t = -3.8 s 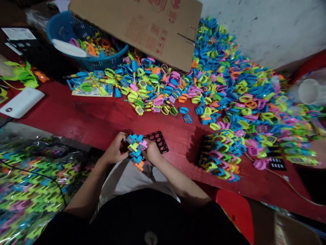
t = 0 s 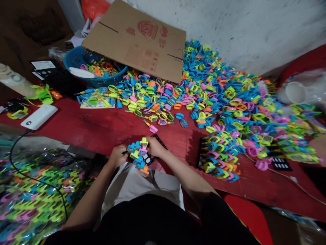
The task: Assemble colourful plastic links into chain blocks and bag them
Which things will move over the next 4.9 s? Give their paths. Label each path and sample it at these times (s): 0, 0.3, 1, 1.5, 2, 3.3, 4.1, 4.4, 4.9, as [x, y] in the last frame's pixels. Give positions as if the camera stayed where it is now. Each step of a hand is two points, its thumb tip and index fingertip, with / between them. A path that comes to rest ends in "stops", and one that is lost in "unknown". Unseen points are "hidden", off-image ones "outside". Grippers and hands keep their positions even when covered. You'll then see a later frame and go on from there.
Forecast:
black holder filled with colourful watch-shaped links: [139, 154] [138, 154] [136, 148] stops
yellow watch-shaped link: [144, 142] [143, 141] [140, 135] stops
pink watch-shaped link: [153, 129] [153, 128] [156, 149] [147, 148] [144, 149] [142, 148] stops
yellow watch-shaped link: [153, 118] [153, 118] [153, 118] [153, 118] [153, 118] [149, 152] [148, 151] stops
pink watch-shaped link: [162, 122] [162, 122] [162, 122] [162, 122] [162, 122] [162, 122] [164, 153] [156, 154] [150, 156]
right hand: [142, 148]/[142, 149] [150, 128]/[143, 128] [143, 149]/[148, 149] [143, 152]/[144, 154] [147, 139]/[143, 136] [145, 157]/[144, 153] [149, 157]/[153, 155] [149, 159]/[150, 159] [163, 123]/[161, 119]

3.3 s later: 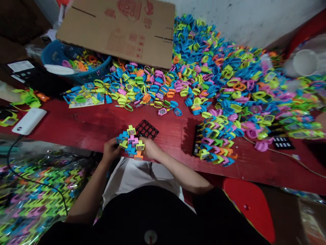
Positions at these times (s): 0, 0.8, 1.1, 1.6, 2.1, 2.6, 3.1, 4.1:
yellow watch-shaped link: [140, 146] [139, 145] [139, 146] [139, 145] [134, 146] [133, 148] stops
pink watch-shaped link: [162, 112] [155, 145] [147, 147] [144, 149] [138, 151] [136, 154] stops
yellow watch-shaped link: [158, 103] [158, 103] [158, 103] [158, 103] [161, 107] [141, 134] [136, 134] [135, 136]
orange watch-shaped link: hidden hidden hidden hidden [146, 105] [146, 105] [146, 105] [145, 138]
right hand: [139, 151]/[138, 147] [141, 151]/[147, 148] [143, 152]/[143, 152] [155, 114]/[153, 111] [152, 115]/[154, 114] [131, 138]/[136, 138] [130, 141]/[130, 139] [134, 142]/[140, 141]

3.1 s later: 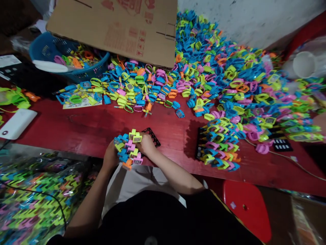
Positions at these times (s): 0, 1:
orange watch-shaped link: [148, 107] [148, 144]
right hand: [130, 145]/[131, 143] [135, 147]/[141, 145]

